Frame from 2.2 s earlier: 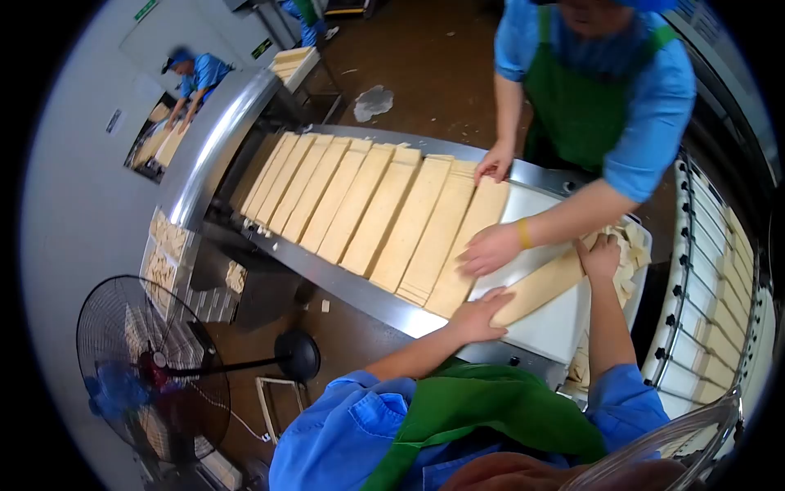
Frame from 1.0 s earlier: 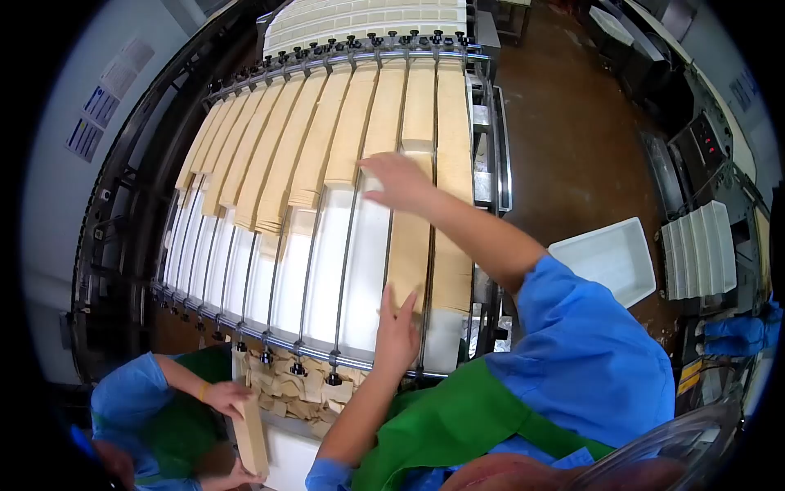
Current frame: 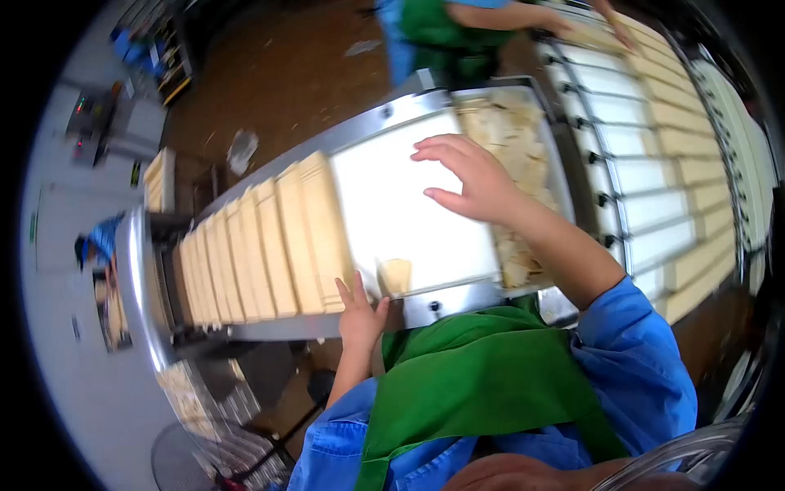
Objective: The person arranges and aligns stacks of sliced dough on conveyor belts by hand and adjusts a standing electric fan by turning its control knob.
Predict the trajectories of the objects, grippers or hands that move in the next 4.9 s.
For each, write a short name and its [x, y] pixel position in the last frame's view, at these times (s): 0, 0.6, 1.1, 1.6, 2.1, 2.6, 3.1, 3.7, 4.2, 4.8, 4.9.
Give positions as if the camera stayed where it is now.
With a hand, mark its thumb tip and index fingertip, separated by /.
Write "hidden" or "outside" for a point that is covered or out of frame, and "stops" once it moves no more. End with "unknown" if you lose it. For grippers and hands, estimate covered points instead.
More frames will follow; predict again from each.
long stack of sliced dough: [325, 231] [334, 238] [405, 227] [621, 246] [699, 241] [699, 229] stops
long stack of sliced dough: [275, 248] [275, 248] [275, 248] [275, 248] [275, 248] [275, 248] [275, 248] [293, 255] [373, 240] [614, 215] [637, 211]
left hand: [384, 304]/[351, 278] [351, 309]/[333, 282] [370, 279]/[339, 242] [560, 275]/[570, 235] [658, 266]/[671, 254] [577, 243]/[571, 203] [320, 324]/[299, 314] [317, 311]/[299, 293] [332, 289]/[308, 259] [553, 241]/[556, 202] [600, 239]/[614, 203]
right hand: [432, 195]/[418, 160] [303, 193]/[308, 167] [430, 220]/[451, 176] [658, 244]/[670, 223] [680, 230]/[693, 211] [661, 250]/[674, 226] [455, 190]/[448, 140] [274, 210]/[274, 181] [408, 211]/[431, 183] [665, 205]/[666, 185] [683, 180]/[671, 184]

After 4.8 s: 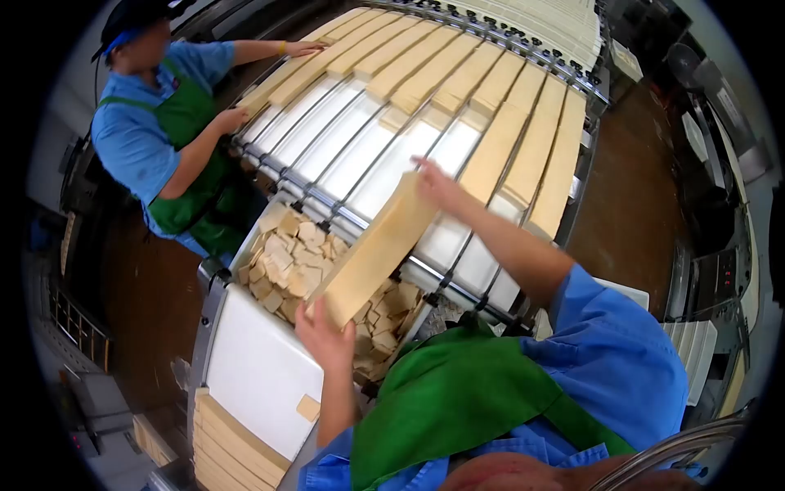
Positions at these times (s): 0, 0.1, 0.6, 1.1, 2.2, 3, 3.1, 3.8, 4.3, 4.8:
long stack of sliced dough: [374, 252] [407, 211] [439, 171] [460, 132] stops
long stack of sliced dough: [243, 433] [243, 433] [243, 433] [243, 433] [258, 417] [304, 296] [348, 215] [394, 156] [422, 125] [422, 125]
left hand: [345, 320]/[313, 300] [378, 283]/[354, 252] [411, 233]/[415, 207] [369, 262]/[354, 228] [280, 454]/[262, 445] [292, 342]/[258, 333] [313, 290]/[276, 282] [353, 218]/[337, 179] [320, 264]/[290, 239] [280, 471]/[258, 472]
right hand: [407, 192]/[407, 164] [430, 131]/[436, 140] [448, 129]/[466, 110] [398, 266]/[383, 213] [208, 393]/[200, 370] [337, 276]/[319, 226] [383, 135]/[385, 142] [408, 113]/[433, 92] [356, 315]/[336, 269] [247, 412]/[223, 394]

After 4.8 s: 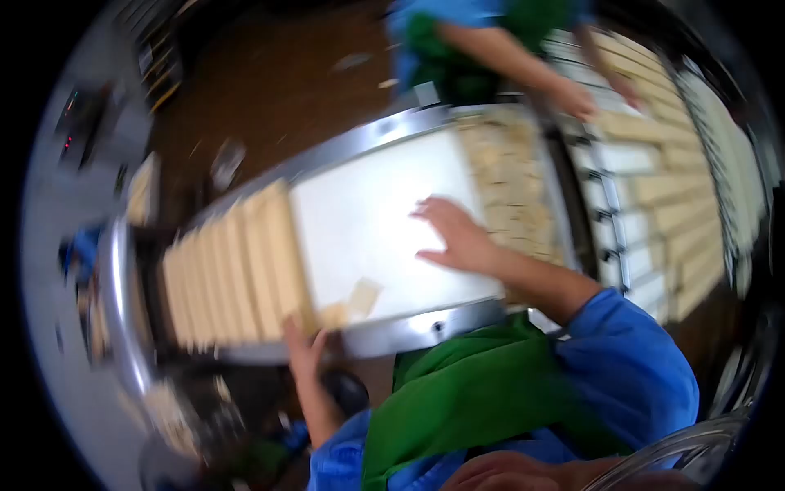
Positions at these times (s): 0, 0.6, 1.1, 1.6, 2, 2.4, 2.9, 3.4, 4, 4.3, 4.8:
long stack of sliced dough: [286, 255] [286, 268] [380, 239] [612, 186] [662, 167] [672, 174] [693, 184] hidden hidden hidden hidden
left hand: [322, 331]/[291, 313] [318, 324]/[302, 307] [357, 299]/[323, 265] [508, 207]/[493, 172] [615, 175]/[616, 134] [617, 165]/[624, 143] [595, 218]/[576, 169] [419, 438]/[419, 415] [450, 483]/[443, 476] outside outside
right hand: [419, 257]/[412, 217] [273, 220]/[276, 195] [399, 204]/[429, 181] [622, 193]/[634, 162] [663, 143]/[659, 155] [657, 149]/[665, 150] [618, 268]/[626, 227] [502, 351]/[497, 328] [453, 401]/[441, 390] [495, 370]/[494, 362] [464, 410]/[469, 406]

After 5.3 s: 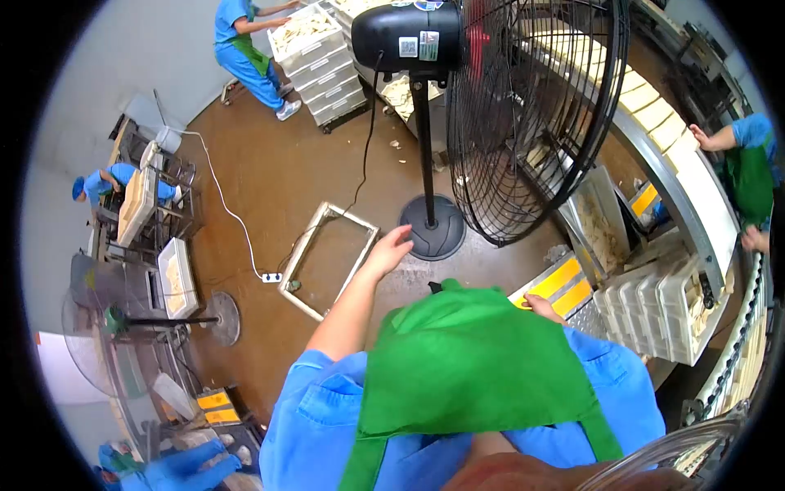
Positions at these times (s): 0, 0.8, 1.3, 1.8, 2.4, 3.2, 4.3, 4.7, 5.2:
black standing electric fan: [435, 39] [452, 55] [467, 62] [501, 66] [557, 95] [560, 79] [540, 41] [549, 46] [557, 54]
left hand: [413, 243]/[409, 224] [450, 109]/[444, 95] [464, 117]/[462, 110] [495, 123]/[494, 112] [545, 144]/[541, 126] [437, 131]/[467, 149] [511, 45]/[509, 53] [518, 44]/[520, 51] [517, 49]/[526, 50]
right hand: [526, 292]/[523, 295] [446, 256]/[448, 256] [468, 386]/[460, 388] [463, 378]/[457, 377] [446, 386]/[440, 386] [479, 323]/[478, 329] [504, 44]/[519, 39] [513, 43]/[529, 38] [517, 44]/[530, 40]

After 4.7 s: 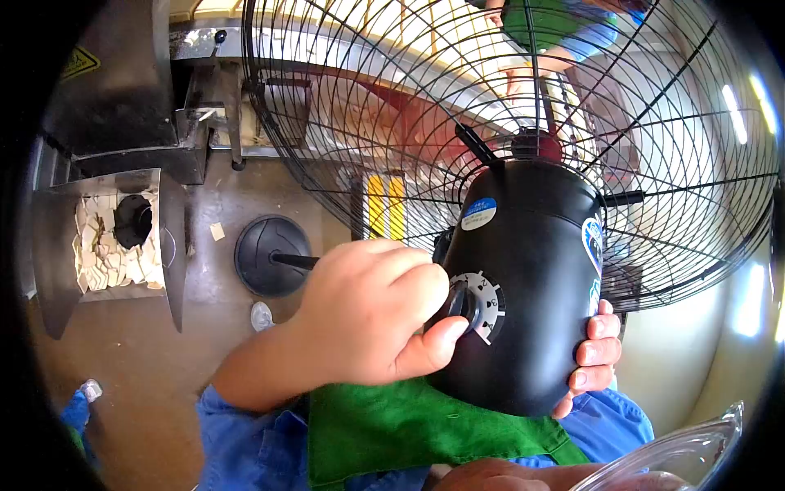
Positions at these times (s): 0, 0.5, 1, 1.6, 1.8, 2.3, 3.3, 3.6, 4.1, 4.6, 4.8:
long stack of sliced dough: hidden hidden hidden hidden hidden [495, 55] [495, 55] [499, 56] [506, 67] [521, 84] [542, 106]
black standing electric fan: [525, 264] [534, 266] [516, 270] [482, 257] [482, 257] [482, 257] [482, 257] [482, 257] [482, 257] hidden hidden
left hand: [455, 331]/[420, 298] [449, 336]/[445, 291] [358, 402]/[322, 280] [480, 398]/[471, 389] [469, 330]/[466, 329] [473, 251]/[464, 244] [531, 117]/[530, 97] [518, 99]/[509, 77] [533, 98]/[527, 82] [520, 90]/[520, 65] [539, 102]/[544, 85]
right hand: [553, 419]/[567, 382] [560, 414]/[568, 382] [543, 424]/[572, 393] [514, 345]/[501, 344] [512, 323]/[503, 322] [548, 265]/[545, 257] [604, 128]/[582, 118] [533, 42]/[528, 23] [507, 38]/[512, 28] [545, 99]/[549, 78] [561, 121]/[569, 110]

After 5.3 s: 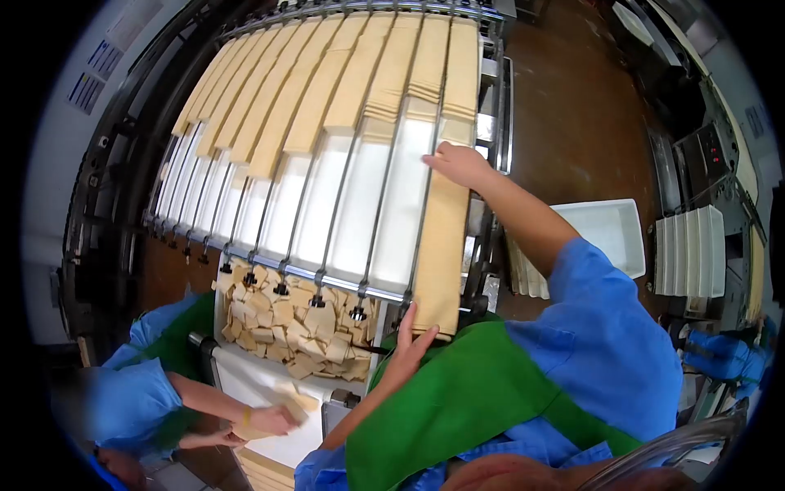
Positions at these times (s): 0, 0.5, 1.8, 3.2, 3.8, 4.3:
long stack of sliced dough: [442, 252] [444, 217] [430, 170] stops
long stack of sliced dough: [266, 468] [266, 468] [266, 468] [270, 435] [297, 354] [387, 183]
left hand: [437, 347]/[425, 313] [427, 296]/[431, 274] [310, 369]/[283, 344] [305, 469]/[281, 467] [299, 400]/[267, 391] [386, 253]/[384, 229]
right hand: [424, 162]/[443, 157] [429, 148]/[448, 135] [365, 5]/outside [238, 416]/[225, 398] [310, 348]/[275, 309] [364, 114]/[388, 108]

